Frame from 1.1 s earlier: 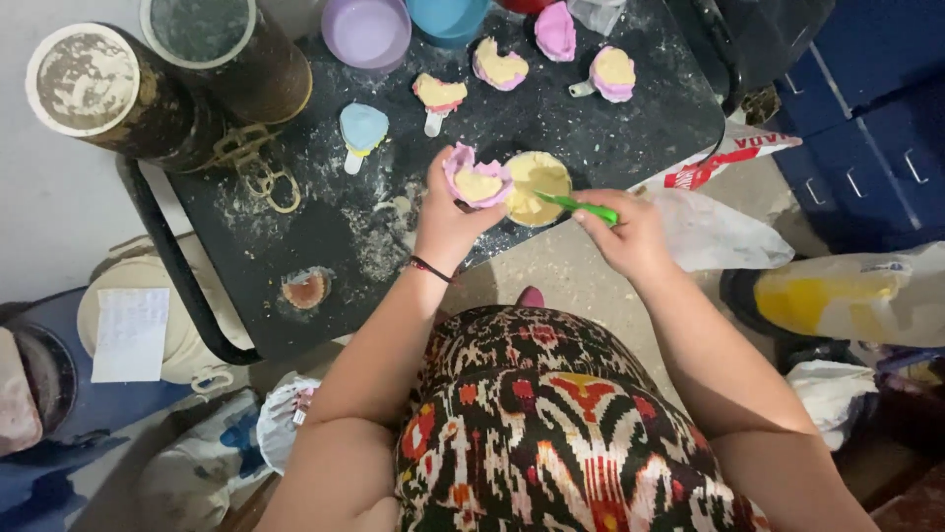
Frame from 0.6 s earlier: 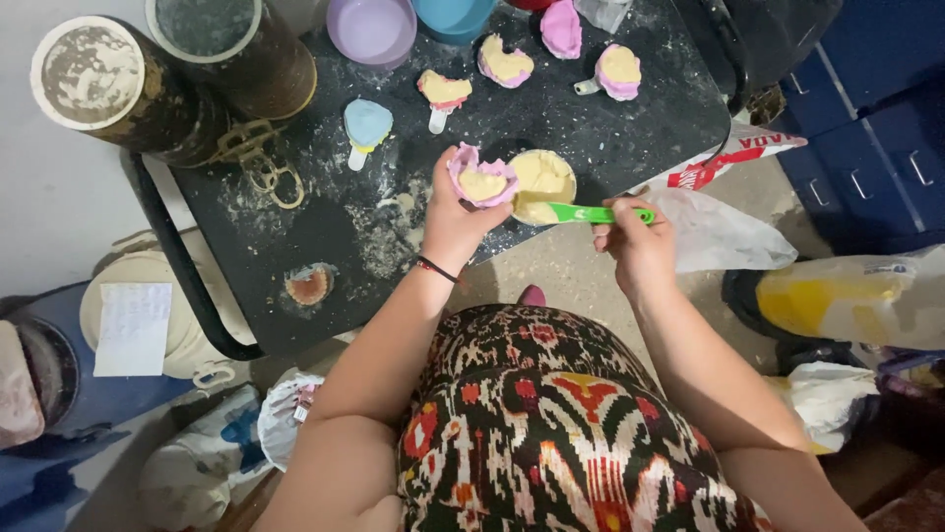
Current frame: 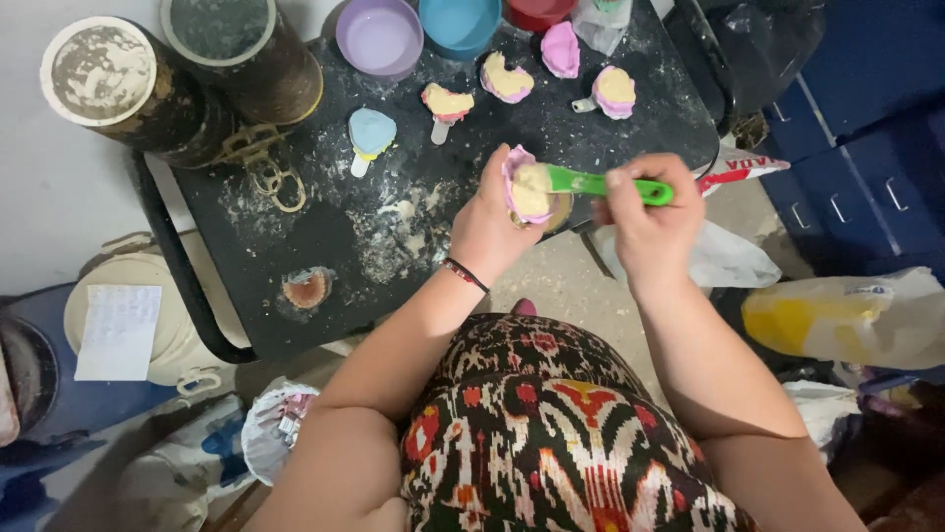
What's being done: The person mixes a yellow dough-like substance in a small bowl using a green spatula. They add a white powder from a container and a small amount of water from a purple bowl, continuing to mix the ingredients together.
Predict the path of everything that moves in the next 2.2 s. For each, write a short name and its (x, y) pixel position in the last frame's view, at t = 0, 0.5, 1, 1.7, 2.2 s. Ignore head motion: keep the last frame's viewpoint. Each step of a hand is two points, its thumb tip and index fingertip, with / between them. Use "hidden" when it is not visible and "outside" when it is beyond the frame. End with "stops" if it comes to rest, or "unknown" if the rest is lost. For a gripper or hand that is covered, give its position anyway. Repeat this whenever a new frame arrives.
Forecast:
green spatula: (594, 185) (600, 177) (598, 175) (590, 191) (575, 202)
pink dental impression mold with yellow plaster: (527, 189) (529, 191) (534, 194) (511, 209) (522, 221)
left hand: (547, 221)/(504, 147) (541, 221)/(506, 147) (537, 228)/(512, 151) (529, 242)/(489, 175) (538, 246)/(500, 183)
right hand: (615, 171)/(627, 177) (629, 160)/(637, 168) (619, 159)/(632, 165) (601, 185)/(609, 182) (586, 196)/(590, 197)

